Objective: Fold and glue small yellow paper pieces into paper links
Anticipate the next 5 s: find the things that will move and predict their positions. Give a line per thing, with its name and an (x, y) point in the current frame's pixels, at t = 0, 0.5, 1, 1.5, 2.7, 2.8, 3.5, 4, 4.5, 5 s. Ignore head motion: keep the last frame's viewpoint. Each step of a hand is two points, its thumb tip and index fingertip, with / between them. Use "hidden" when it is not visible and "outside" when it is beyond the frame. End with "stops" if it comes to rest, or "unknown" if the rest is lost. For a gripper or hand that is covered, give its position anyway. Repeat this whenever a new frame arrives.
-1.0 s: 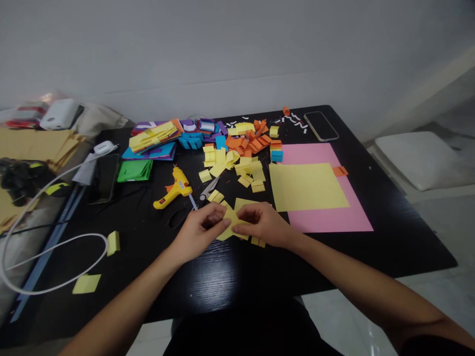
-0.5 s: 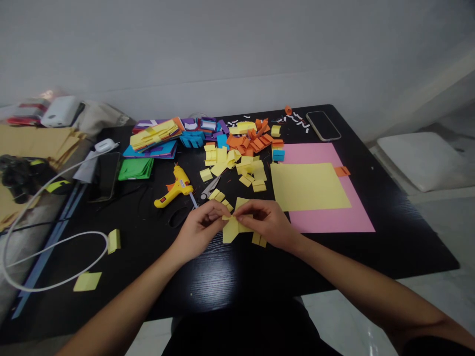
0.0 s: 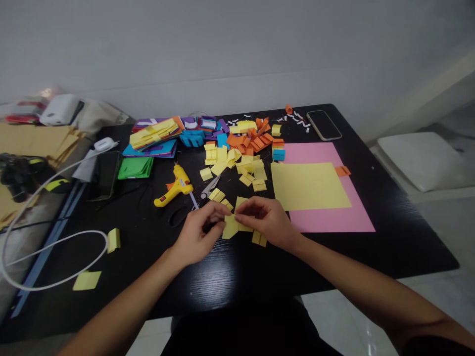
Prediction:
small yellow paper piece: (231, 225) (231, 224) (234, 215) (233, 210) (230, 218) (228, 220) (228, 216) (232, 220) (233, 223) (232, 215)
left hand: (226, 221)/(230, 217) (233, 217)/(231, 222) (235, 223)/(231, 217) (233, 216)/(228, 212) (229, 218)/(232, 220) (229, 219)/(233, 219) (225, 209)/(224, 213) (230, 215)/(227, 214) (225, 216)/(231, 218) (232, 218)/(231, 214)
right hand: (234, 219)/(236, 215) (234, 218)/(236, 213) (239, 210)/(234, 208) (235, 217)/(234, 206) (238, 216)/(236, 217) (234, 219)/(236, 216) (232, 223)/(234, 208) (233, 218)/(237, 212) (240, 214)/(237, 215) (234, 219)/(240, 212)

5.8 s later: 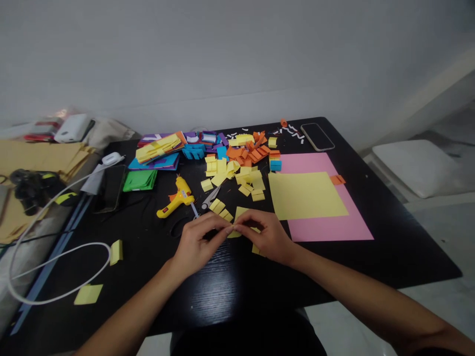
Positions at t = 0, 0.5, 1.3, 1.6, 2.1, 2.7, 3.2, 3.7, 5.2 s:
small yellow paper piece: (233, 228) (233, 225) (231, 217) (231, 220) (230, 221) (228, 227) (229, 230) stops
left hand: (231, 229)/(233, 230) (229, 226)/(231, 227) (227, 224)/(224, 204) (225, 224)/(228, 210) (225, 223)/(227, 215) (224, 230)/(232, 222) (225, 232)/(232, 226) stops
right hand: (233, 226)/(233, 228) (234, 224)/(234, 224) (239, 223)/(235, 212) (237, 222)/(237, 213) (237, 220)/(237, 210) (235, 223)/(235, 218) (235, 224)/(237, 222) stops

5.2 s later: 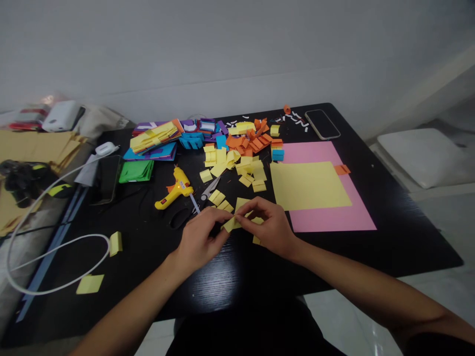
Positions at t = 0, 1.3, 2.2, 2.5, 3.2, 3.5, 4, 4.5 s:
left hand: (225, 224)/(233, 219) (227, 216)/(231, 213) (227, 213)/(228, 214) (227, 214)/(228, 213) (228, 214)/(229, 213) (227, 215)/(229, 212) (225, 216)/(232, 216) (223, 216)/(229, 210)
right hand: (236, 217)/(240, 216) (234, 221)/(241, 206) (231, 220)/(231, 216) (230, 219)/(231, 216) (230, 224)/(232, 217) (230, 226)/(233, 219) (230, 225)/(233, 219) (234, 218)/(232, 216)

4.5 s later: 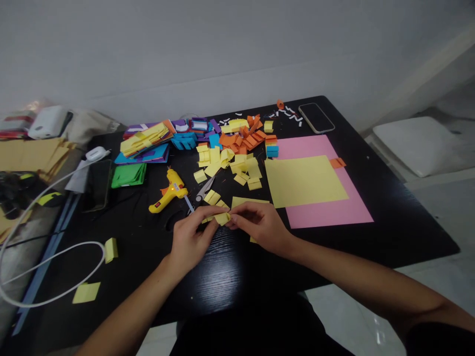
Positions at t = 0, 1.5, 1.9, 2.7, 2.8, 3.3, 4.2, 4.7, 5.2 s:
right hand: (228, 219)/(227, 216) (226, 226)/(224, 211) (227, 217)/(223, 212) (253, 178)/(252, 170) (295, 132)/(296, 127) (311, 129)/(323, 116) stops

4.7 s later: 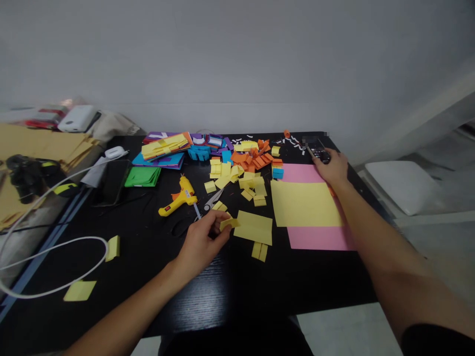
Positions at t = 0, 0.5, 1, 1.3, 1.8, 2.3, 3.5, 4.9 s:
right hand: (313, 158)/(323, 150) (314, 158)/(323, 150) (313, 158)/(319, 150) (313, 158)/(318, 150) (313, 158)/(318, 150) (314, 159)/(317, 151) (314, 158)/(318, 150) (230, 233)/(231, 222)

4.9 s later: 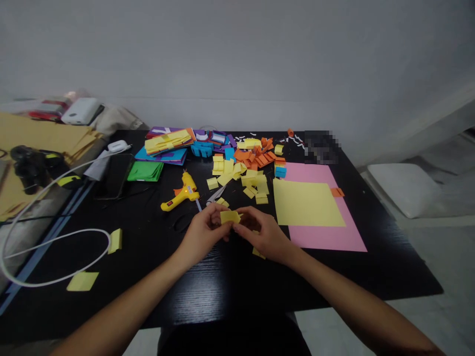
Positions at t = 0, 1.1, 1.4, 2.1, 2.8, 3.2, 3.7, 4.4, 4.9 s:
small yellow paper piece: (230, 217) (235, 220) (239, 225) (237, 223) (238, 220) stops
left hand: (238, 223)/(230, 216) (236, 225)/(234, 217) (230, 232)/(236, 219) (238, 226)/(235, 215) (237, 227)/(235, 216) (237, 223)/(237, 218) (238, 225)/(238, 219) (233, 226)/(242, 217) (238, 222)/(237, 217)
right hand: (232, 229)/(232, 219) (236, 224)/(237, 219) (240, 223)/(237, 225) (239, 225)/(238, 219) (238, 221)/(240, 219) (239, 220)/(242, 221) (247, 219)/(241, 221) (241, 224)/(241, 224) (242, 220)/(244, 226)

